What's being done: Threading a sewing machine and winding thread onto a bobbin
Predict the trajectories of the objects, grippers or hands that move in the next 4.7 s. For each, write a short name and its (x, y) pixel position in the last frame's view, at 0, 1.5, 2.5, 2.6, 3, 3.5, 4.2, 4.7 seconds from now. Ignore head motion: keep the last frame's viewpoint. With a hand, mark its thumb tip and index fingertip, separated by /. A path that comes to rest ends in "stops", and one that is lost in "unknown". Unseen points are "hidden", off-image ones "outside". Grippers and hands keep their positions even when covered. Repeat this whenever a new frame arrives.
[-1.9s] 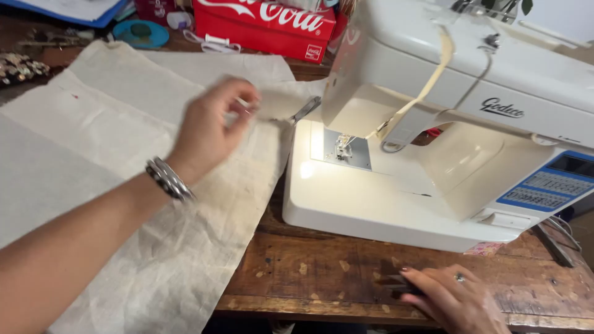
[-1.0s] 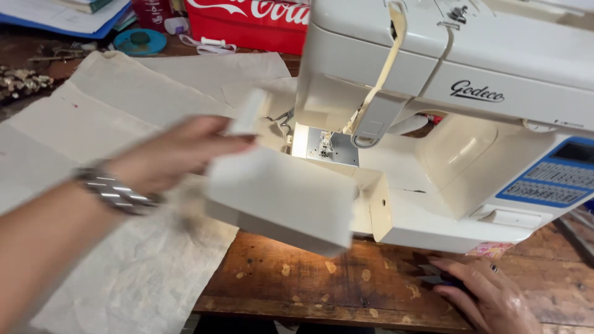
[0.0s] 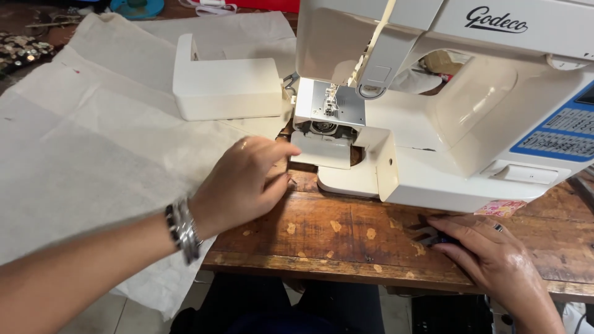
metal bobbin case: (324, 127) (288, 179) hidden hidden hidden hidden hidden (300, 170)
small metal bobbin: hidden (304, 144) hidden hidden hidden hidden (300, 201) (318, 318)
blue thread snips: (434, 236) (447, 234) (443, 230) stops
strand of white thread: hidden hidden hidden hidden hidden hidden (340, 223) (355, 253)
left hand: (287, 175)/(299, 156) (277, 182)/(274, 193) (317, 144)/(305, 153) (306, 150)/(311, 149) (309, 157)/(312, 161) (311, 154)/(308, 176) (302, 210)/(317, 194) (322, 330)/(331, 310)
right hand: (442, 249)/(433, 219) (446, 247)/(442, 214) (369, 147)/(370, 125) (347, 120)/(360, 102) (340, 102)/(353, 102) (391, 196)/(381, 172) (343, 300)/(331, 255) (347, 327)/(338, 316)

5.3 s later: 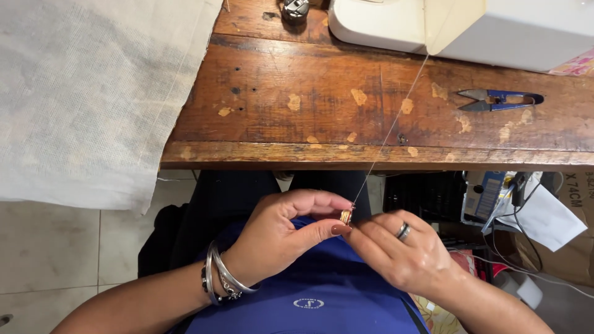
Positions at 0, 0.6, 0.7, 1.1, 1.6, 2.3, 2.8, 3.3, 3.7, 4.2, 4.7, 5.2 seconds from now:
small metal bobbin: (346, 216) (349, 219) (345, 214) (337, 208) (341, 214) (352, 210) hidden hidden hidden hidden hidden hidden
strand of white thread: (392, 128) (396, 129) (393, 129) (394, 133) (400, 133) (391, 131) (500, 69) outside hidden hidden hidden hidden
left hand: (343, 227)/(348, 207) (344, 232)/(350, 208) (343, 226)/(348, 207) (338, 219)/(342, 198) (341, 228)/(347, 206) (346, 224)/(345, 204) (439, 294)/(479, 222) (558, 193)/(501, 167) unknown
right hand: (351, 236)/(344, 225) (362, 207)/(366, 199) (363, 200)/(370, 195) (344, 223)/(352, 216) (366, 208)/(372, 202) (346, 240)/(361, 227) unknown

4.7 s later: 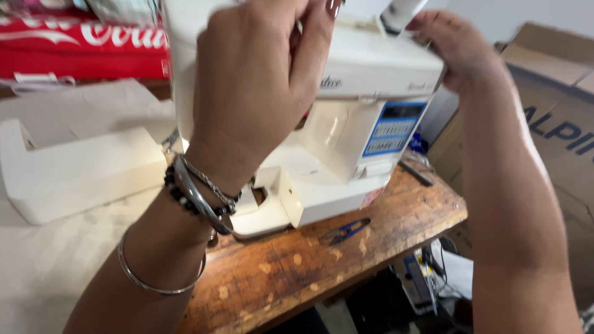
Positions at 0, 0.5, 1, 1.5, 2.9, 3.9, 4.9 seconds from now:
tall white thread spool: (403, 13) (403, 13) (403, 13) (403, 13) outside outside outside
left hand: (321, 14)/(303, 45) (275, 180)/(266, 192) (256, 190)/(246, 202) (314, 10)/(292, 38) outside/(354, 23) (412, 15)/(379, 56) (399, 60)/(369, 89)
right hand: (415, 22)/(412, 26) (369, 161)/(364, 166) (358, 199)/(346, 203) (442, 61)/(402, 67) outside outside/(419, 27) (463, 13)/(421, 65)

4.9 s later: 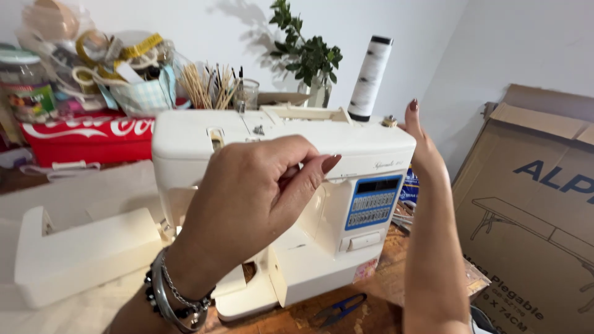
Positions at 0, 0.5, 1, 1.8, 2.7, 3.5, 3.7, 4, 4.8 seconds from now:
strand of white thread: hidden hidden (350, 163) (361, 157) (364, 154) (376, 180) (364, 167) (362, 166) (373, 166)
left hand: (329, 164)/(310, 187) (334, 170)/(310, 193) (346, 195)/(325, 208) (355, 215)/(347, 191) (364, 227)/(357, 189) (377, 253)/(379, 229) (360, 228)/(353, 205) (361, 233)/(352, 202) (365, 244)/(363, 214)
right hand: (415, 100)/(393, 140) (447, 100)/(409, 107) (422, 97)/(395, 115) (422, 105)/(385, 116) (425, 109)/(395, 120) (424, 111)/(394, 120) (420, 108)/(384, 117) (422, 110)/(393, 120) (418, 108)/(382, 116)

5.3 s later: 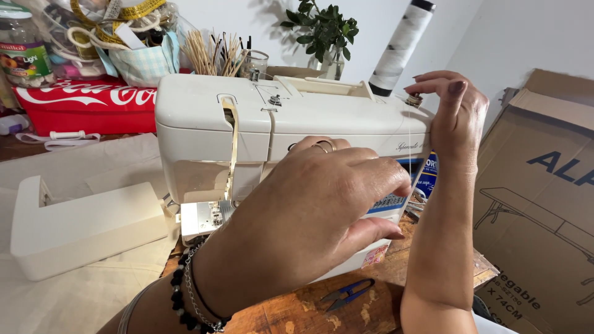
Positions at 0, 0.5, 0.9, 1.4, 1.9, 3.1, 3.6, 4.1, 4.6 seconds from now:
small metal bobbin: (414, 100) (416, 101) (416, 102) (415, 102) (409, 104) (409, 103) (416, 100) (510, 12) hidden
strand of white thread: (410, 144) (409, 140) hidden hidden hidden (400, 128) (382, 107) hidden hidden
left hand: (399, 234)/(399, 206) (397, 231)/(401, 190) (395, 226)/(408, 164) (403, 246)/(425, 185) (395, 225)/(412, 164) (403, 207)/(396, 179) (361, 120)/(353, 132) (355, 126)/(351, 138) outside
right hand: (465, 79)/(408, 90) (464, 78)/(421, 97) (465, 81)/(421, 96) (462, 83)/(424, 101) (459, 80)/(421, 100) (472, 75)/(414, 92) (426, 93)/(411, 89) (500, 25)/(486, 29) (518, 10)/(506, 16)

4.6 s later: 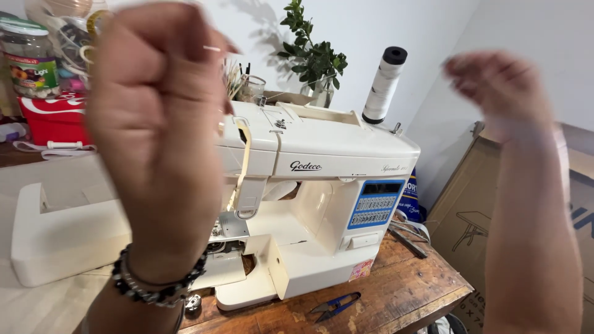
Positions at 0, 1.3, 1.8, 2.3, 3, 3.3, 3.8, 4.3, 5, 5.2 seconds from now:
strand of white thread: hidden hidden (362, 170) hidden hidden hidden hidden hidden (372, 167) (377, 173)
left hand: (234, 50)/(241, 53) (324, 161)/(315, 180) (347, 214)/(326, 230) (349, 205)/(333, 221) (348, 200)/(342, 218) (357, 200)/(331, 220) (352, 196)/(333, 216) (357, 195)/(336, 214) (368, 213)/(351, 211) (374, 216)/(361, 219)
right hand: (477, 64)/(469, 67) (395, 128)/(396, 121) (416, 118)/(411, 125) (412, 134)/(399, 142) (415, 148)/(404, 157) (415, 156)/(408, 159) (435, 143)/(405, 146) (431, 128)/(411, 123) (416, 120)/(405, 127) (412, 121)/(397, 127)

